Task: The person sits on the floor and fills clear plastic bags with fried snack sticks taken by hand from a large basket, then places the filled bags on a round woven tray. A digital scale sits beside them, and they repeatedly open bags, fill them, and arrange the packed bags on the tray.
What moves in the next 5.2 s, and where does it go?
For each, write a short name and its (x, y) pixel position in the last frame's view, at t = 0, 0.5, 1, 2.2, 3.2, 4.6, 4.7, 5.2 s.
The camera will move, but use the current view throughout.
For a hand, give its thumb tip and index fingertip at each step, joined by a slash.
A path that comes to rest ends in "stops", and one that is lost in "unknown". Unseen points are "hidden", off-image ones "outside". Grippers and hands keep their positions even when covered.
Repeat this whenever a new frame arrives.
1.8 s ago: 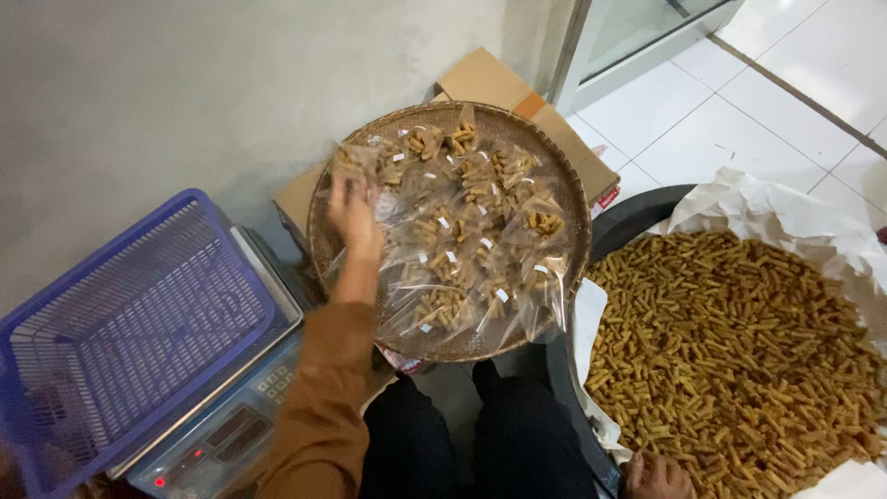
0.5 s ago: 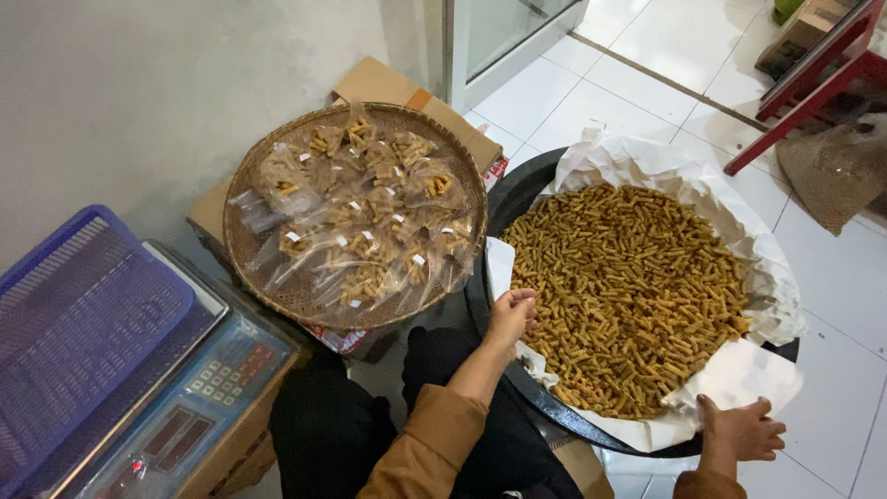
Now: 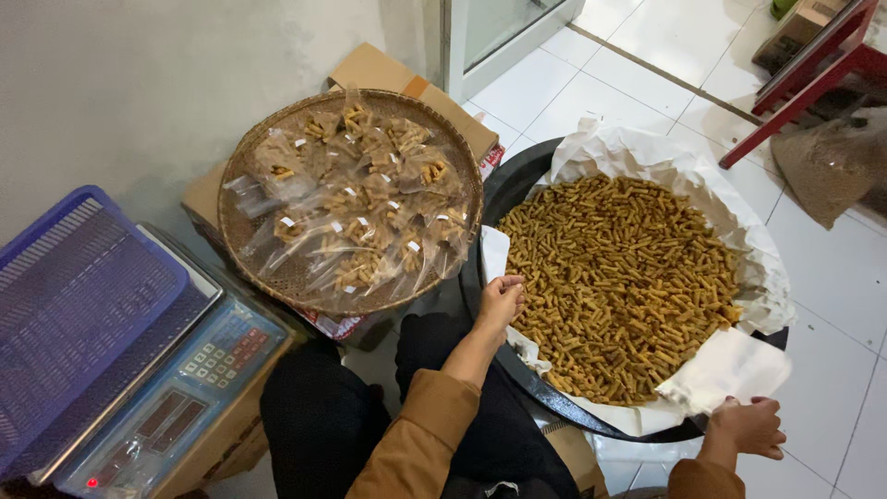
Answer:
clear plastic snack bag: hidden (750, 374) (557, 310) (554, 313) (545, 313) (519, 219) (524, 219) (537, 225)
left hand: (522, 279)/(525, 274) (526, 280)/(528, 275) (524, 257)/(533, 262) (555, 315)/(532, 309) (530, 298)/(532, 292) (502, 239)/(505, 213) (508, 240)/(511, 214) (521, 242)/(525, 219)
right hand: (731, 391)/(759, 396) (762, 383)/(755, 385) (600, 318)/(591, 324) (561, 322)/(563, 298) (547, 361)/(550, 338) (596, 235)/(609, 235) (582, 242)/(612, 238) (511, 293)/(514, 272)

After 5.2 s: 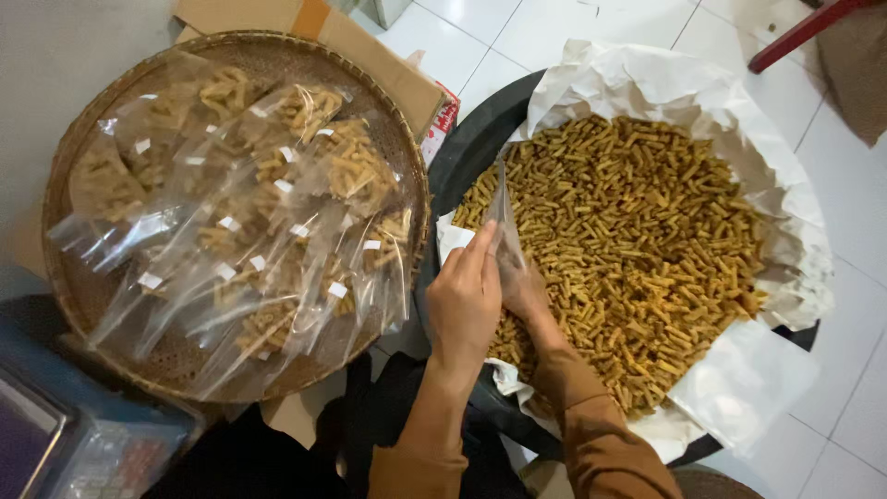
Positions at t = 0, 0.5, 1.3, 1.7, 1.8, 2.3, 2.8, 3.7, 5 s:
clear plastic snack bag: (507, 229) (530, 250) (554, 266) (530, 263) (515, 253) (539, 251) (549, 261) (566, 261) (544, 248)
handful of fried snack sticks: hidden (572, 289) (557, 275) hidden hidden hidden hidden hidden hidden
left hand: (488, 254)/(490, 222) (520, 256)/(523, 231) (532, 256)/(532, 250) (512, 251)/(510, 242) (502, 244)/(500, 237) (508, 254)/(520, 234) (520, 257)/(534, 232) (539, 256)/(548, 222) (523, 247)/(526, 215)
right hand: (486, 274)/(490, 245) (598, 275)/(579, 259) (606, 266)/(585, 238) (602, 194)/(621, 185) (553, 216)/(581, 207) (482, 280)/(488, 253) (624, 253)/(611, 249) (678, 284)/(669, 246) (497, 302)/(499, 290)

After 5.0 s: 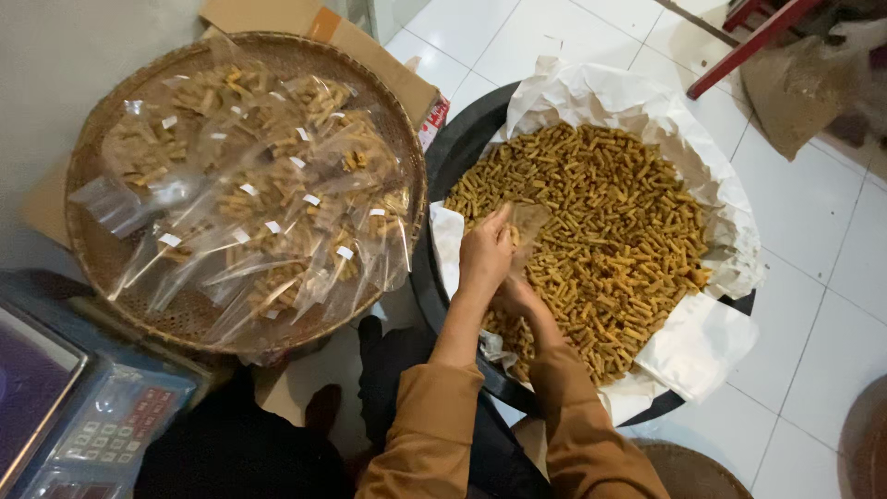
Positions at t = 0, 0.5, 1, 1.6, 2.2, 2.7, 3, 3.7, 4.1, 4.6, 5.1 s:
clear plastic snack bag: (524, 233) (539, 245) (526, 237) (318, 27) (292, 61) stops
clear plastic snack bag: hidden hidden hidden hidden hidden hidden hidden (725, 304) (568, 267) (567, 276) (559, 300)
clear plastic snack bag: hidden hidden hidden hidden hidden hidden hidden (724, 309) (567, 278) (580, 298) (566, 325)
clear plastic snack bag: hidden hidden hidden hidden hidden hidden hidden (722, 314) (565, 286) (591, 309) (648, 312)
left hand: (506, 230)/(507, 203) (518, 243)/(524, 215) (505, 233)/(509, 206) (299, 37)/outside (508, 206)/(497, 185) (557, 264)/(559, 253) (548, 257)/(548, 248) (551, 262)/(547, 253) (564, 271)/(537, 256) (560, 269)/(547, 256) (540, 257)/(540, 257)
right hand: (481, 294)/(481, 283) (570, 247)/(569, 236) (587, 300)/(592, 293) (544, 352)/(554, 347) (552, 358)/(565, 351) (698, 321)/(766, 341) (701, 330)/(756, 343) (732, 323)/(739, 324) (609, 289)/(612, 291) (598, 298)/(602, 296) (672, 305)/(673, 306)

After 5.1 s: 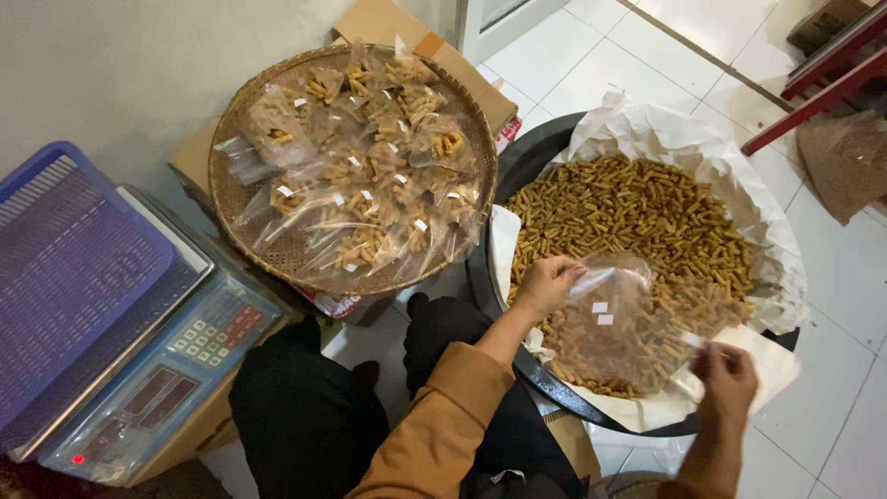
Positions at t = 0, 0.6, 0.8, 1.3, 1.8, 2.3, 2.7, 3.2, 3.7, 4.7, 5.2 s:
clear plastic snack bag: (600, 312) (598, 315) (594, 328) (574, 304) (572, 312) (584, 303) (590, 318) (575, 315) (588, 288) (574, 234) (580, 230)
clear plastic snack bag: (610, 324) (603, 318) (602, 339) (593, 296) (655, 272) stops
clear plastic snack bag: (689, 333) (623, 314) (611, 335) (705, 377) (738, 373) stops
left hand: (587, 269)/(586, 270) (593, 288)/(595, 289) (591, 290)/(600, 287) (579, 274)/(579, 274) (585, 280)/(581, 279) (593, 305)/(568, 297) (606, 306)/(583, 303) (572, 310)/(580, 295) (580, 294)/(578, 284) (551, 243)/(554, 227) (557, 252)/(571, 221)
right hand: (712, 340)/(713, 341) (674, 324)/(670, 312) (639, 314)/(637, 312) (751, 354)/(770, 370) (715, 332)/(727, 335) (613, 302)/(616, 293) (602, 329)/(606, 316) (594, 314)/(590, 306) (582, 343)/(574, 310) (507, 301)/(512, 281) (563, 275)/(566, 276)

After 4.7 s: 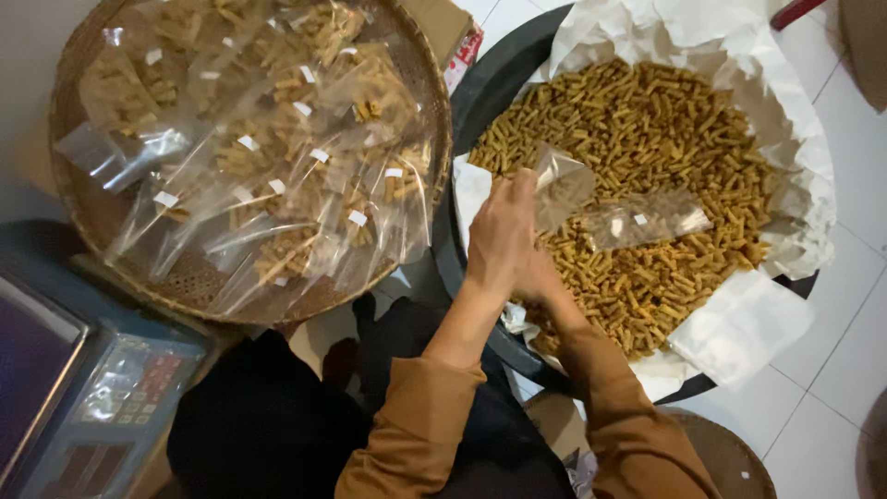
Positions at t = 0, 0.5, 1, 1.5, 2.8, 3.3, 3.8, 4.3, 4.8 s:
clear plastic snack bag: (557, 189) (567, 182) (578, 214) (583, 210) (558, 205) (582, 207) (575, 206) (557, 199) (544, 201)
handful of fried snack sticks: hidden hidden hidden hidden (597, 260) (600, 199) hidden hidden hidden
left hand: (529, 203)/(532, 181) (538, 209)/(553, 170) (553, 225)/(568, 193) (556, 220)/(559, 194) (540, 210)/(546, 177) (546, 214)/(559, 177) (551, 210)/(556, 180) (538, 202)/(538, 165) (530, 193)/(529, 157)
right hand: (488, 255)/(491, 230) (549, 218)/(553, 217) (679, 199)/(664, 194) (637, 201)/(621, 189) (609, 230)/(599, 235) (640, 178)/(642, 176) (636, 189)/(620, 200) (505, 253)/(522, 223) (533, 255)/(544, 247)

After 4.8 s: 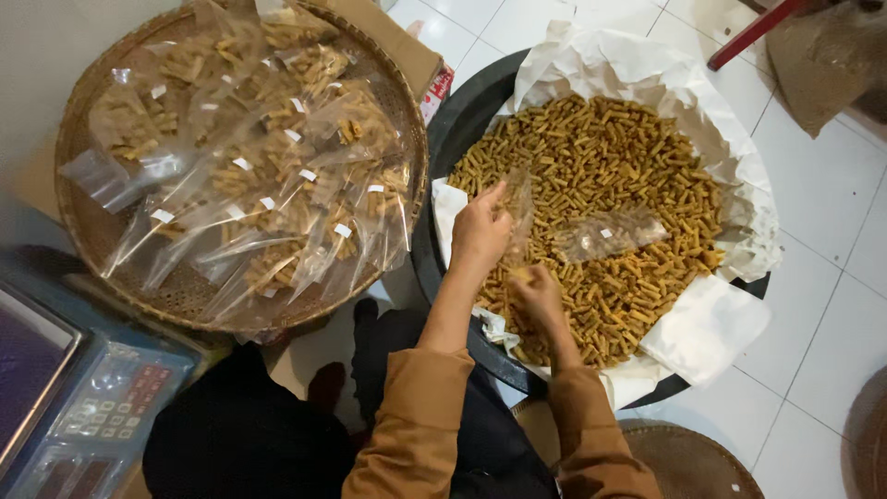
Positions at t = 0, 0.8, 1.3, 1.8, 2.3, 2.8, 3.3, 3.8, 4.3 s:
clear plastic snack bag: (516, 215) (545, 216) (538, 218) (459, 163) outside (126, 66) (132, 71) stops
left hand: (503, 211)/(501, 179) (529, 230)/(533, 195) (529, 221)/(527, 183) (442, 155)/(434, 111) outside (156, 85)/(113, 48) (434, 230)/(434, 200) (489, 249)/(492, 236) (477, 242)/(483, 234)
right hand: (512, 273)/(523, 266) (589, 185)/(573, 183) (556, 325)/(560, 326) (551, 320)/(557, 322) (550, 302)/(555, 305) (557, 307)/(562, 309) (545, 321)/(553, 323) (610, 284)/(617, 283) (575, 245)/(575, 232)

